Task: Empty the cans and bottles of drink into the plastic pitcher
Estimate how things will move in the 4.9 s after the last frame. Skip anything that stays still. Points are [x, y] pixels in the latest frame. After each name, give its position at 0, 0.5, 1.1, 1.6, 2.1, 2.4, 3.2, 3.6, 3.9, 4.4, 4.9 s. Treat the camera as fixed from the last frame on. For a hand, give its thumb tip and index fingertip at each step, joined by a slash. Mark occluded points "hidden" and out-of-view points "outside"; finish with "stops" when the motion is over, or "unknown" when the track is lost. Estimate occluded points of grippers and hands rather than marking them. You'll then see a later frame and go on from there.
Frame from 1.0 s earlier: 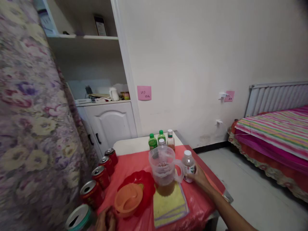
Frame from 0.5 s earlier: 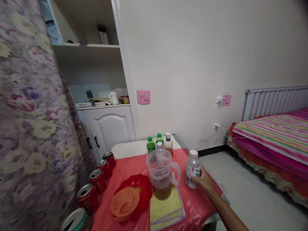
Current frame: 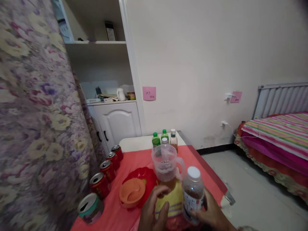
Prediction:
clear tea bottle with white leaf-print label: [193, 197] [174, 217] [170, 212] [167, 220] [167, 221] [167, 221] [162, 222] [163, 222] [163, 222] [167, 218] [168, 222]
white bottle cap: [193, 173] [169, 196] [163, 192] [159, 199] [159, 199] [158, 197] [154, 198] [151, 195] [137, 189] [125, 222] outside
left hand: [167, 202]/[168, 192] [172, 205]/[177, 189] [171, 199]/[165, 185] [167, 208]/[158, 188] [164, 207]/[160, 186] [165, 203]/[159, 188] [158, 206]/[154, 189] [151, 201]/[150, 186] [132, 192]/[139, 185] [125, 224]/[123, 221] [110, 224]/[114, 222]
right hand: [191, 212]/[188, 185] outside/[165, 198] outside/[162, 194] outside/[156, 201] outside/[156, 202] outside/[156, 201] outside/[154, 208] outside/[154, 207] outside/[155, 207] outside/[161, 198] outside/[161, 199]

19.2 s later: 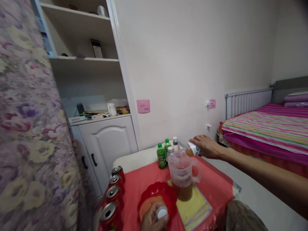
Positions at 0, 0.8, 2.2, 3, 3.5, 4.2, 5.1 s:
clear tea bottle with white leaf-print label: [192, 150] [192, 150] [190, 149] [187, 147] [185, 150] [182, 153] [182, 155]
right hand: [201, 150]/[190, 143] [201, 149]/[190, 143] [199, 146]/[188, 142] [195, 145]/[185, 142] [191, 147]/[182, 145] [186, 147]/[178, 145] [183, 147]/[177, 146]

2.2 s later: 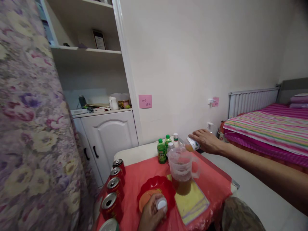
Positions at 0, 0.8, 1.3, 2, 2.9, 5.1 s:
clear tea bottle with white leaf-print label: [191, 145] [188, 143] [186, 146] [182, 149] [182, 150] [200, 223]
white bottle cap: [162, 204] [162, 203] [163, 203] [162, 199] [161, 198] [173, 224]
left hand: [165, 206]/[164, 201] [168, 208]/[166, 196] [168, 209]/[161, 198] [164, 203]/[164, 191] [162, 201]/[161, 191] [175, 229]/[173, 212]
right hand: [200, 143]/[189, 138] [197, 141]/[186, 138] [192, 143]/[184, 141] [187, 143]/[179, 141] [184, 143]/[178, 141] outside/[188, 213]

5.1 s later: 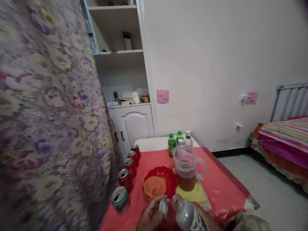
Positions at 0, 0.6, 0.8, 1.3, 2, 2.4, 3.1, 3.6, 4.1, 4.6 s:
clear tea bottle with white leaf-print label: [189, 216] [181, 202] [182, 202] [182, 205] [180, 201] [181, 199] [180, 202] stops
white bottle cap: [163, 207] [167, 188] [168, 186] [170, 188] [168, 186] [169, 183] [169, 184] [170, 185] [172, 182] [172, 183]
left hand: [162, 211]/[165, 198] [172, 196]/[172, 187] [173, 192]/[173, 190] [179, 196]/[176, 191] [174, 183]/[169, 190] [175, 181]/[170, 188] [176, 183]/[169, 189] [177, 194]/[176, 184] [176, 185]/[171, 178] [173, 187]/[170, 181]
right hand: outside/[180, 204] [181, 213]/[176, 192] [183, 216]/[177, 189] [182, 224]/[177, 192] [184, 219]/[178, 188] [185, 216]/[180, 186] [183, 219]/[179, 189] [182, 224]/[176, 192] stops

